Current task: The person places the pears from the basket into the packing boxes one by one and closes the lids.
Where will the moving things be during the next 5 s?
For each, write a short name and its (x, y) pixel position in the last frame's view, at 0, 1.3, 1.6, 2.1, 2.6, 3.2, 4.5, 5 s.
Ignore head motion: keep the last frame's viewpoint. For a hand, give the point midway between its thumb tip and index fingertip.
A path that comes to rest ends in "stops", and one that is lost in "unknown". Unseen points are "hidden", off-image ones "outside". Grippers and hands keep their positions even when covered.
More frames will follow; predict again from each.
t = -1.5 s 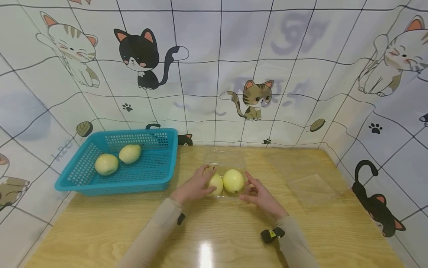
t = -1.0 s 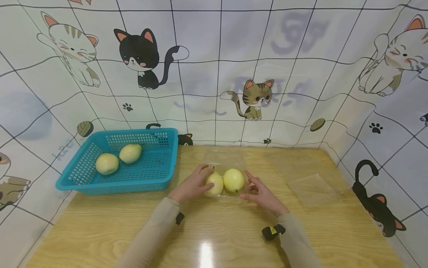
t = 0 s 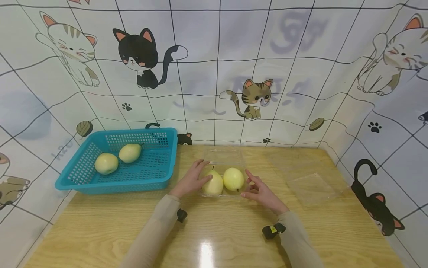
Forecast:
left hand: (213, 169) (205, 161) (204, 160) (203, 158) (205, 155) stops
right hand: (246, 181) (247, 180) (249, 174) (251, 164) (247, 159) stops

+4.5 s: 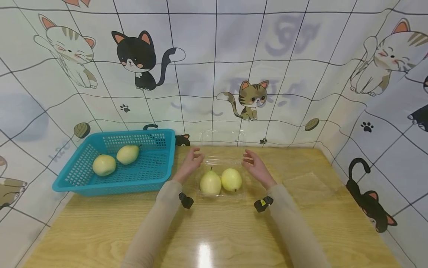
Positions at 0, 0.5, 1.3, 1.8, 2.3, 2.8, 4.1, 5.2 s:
left hand: (205, 151) (204, 153) (202, 154) (199, 155) (198, 159) (200, 164) (203, 175) (202, 181)
right hand: (247, 156) (246, 157) (250, 158) (252, 160) (253, 163) (251, 168) (246, 180) (247, 183)

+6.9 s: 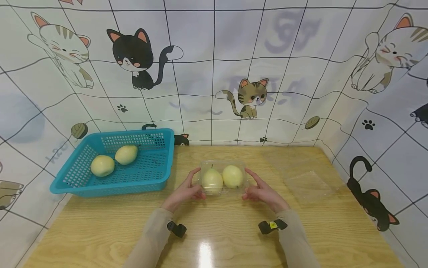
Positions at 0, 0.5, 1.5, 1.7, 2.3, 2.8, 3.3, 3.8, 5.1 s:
clear plastic clamshell box: (223, 179) (223, 179) (223, 178) (222, 178) (223, 178) (223, 178) (221, 174) (218, 170) (207, 154)
yellow pear with stem: (212, 181) (212, 181) (212, 181) (212, 180) (212, 180) (213, 180) (211, 175) (209, 172) (199, 155)
round yellow pear: (232, 176) (232, 176) (233, 176) (232, 176) (232, 176) (232, 176) (230, 172) (227, 167) (215, 152)
left hand: (203, 179) (203, 179) (203, 180) (203, 179) (205, 178) (216, 179) (215, 174) (213, 170) (201, 152)
right hand: (248, 180) (248, 180) (248, 180) (248, 181) (248, 182) (238, 181) (234, 177) (231, 172) (218, 154)

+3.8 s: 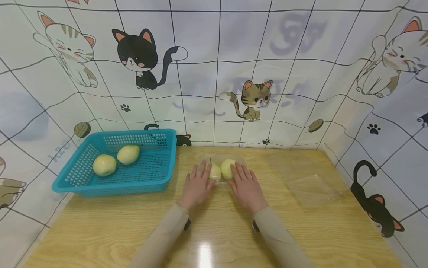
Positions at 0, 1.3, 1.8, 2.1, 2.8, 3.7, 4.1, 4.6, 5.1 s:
clear plastic clamshell box: (220, 171) (209, 155) (207, 152) stops
yellow pear with stem: (211, 173) (202, 156) (200, 153) stops
round yellow pear: (229, 169) (218, 153) (216, 150) stops
left hand: (216, 172) (204, 153) (201, 150) (201, 149) (200, 148) (201, 150) (202, 152) (205, 161) (206, 174)
right hand: (233, 174) (220, 155) unknown

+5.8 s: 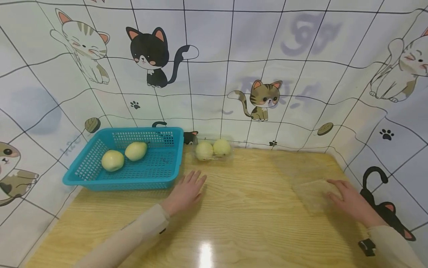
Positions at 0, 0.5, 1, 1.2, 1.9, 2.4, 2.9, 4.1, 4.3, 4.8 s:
clear plastic clamshell box: (313, 183) (313, 183) (311, 185) (311, 186) (308, 186) (305, 185) (300, 186) (284, 190) (281, 191) (273, 192)
left hand: (207, 186) (206, 191) (200, 193) (197, 193) (193, 195) (191, 196) (191, 197) (186, 190) (185, 188) (181, 180)
right hand: (330, 187) (344, 183) (343, 190) (341, 191) (340, 189) (339, 190) (333, 190) (318, 196) (314, 198) (306, 199)

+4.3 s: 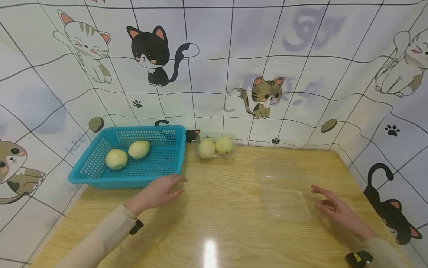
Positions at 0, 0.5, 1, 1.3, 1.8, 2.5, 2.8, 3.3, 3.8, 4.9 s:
clear plastic clamshell box: (283, 188) (275, 190) (268, 192) (264, 194) (259, 196) (250, 199) (247, 200) (243, 200) (240, 200) (235, 202)
left hand: (187, 186) (182, 178) (176, 168) (172, 164) (166, 154) (162, 148) (160, 146) (153, 142) (148, 139) (142, 142)
right hand: (317, 195) (309, 196) (300, 199) (295, 200) (289, 202) (279, 205) (276, 205) (271, 205) (269, 205) (265, 205)

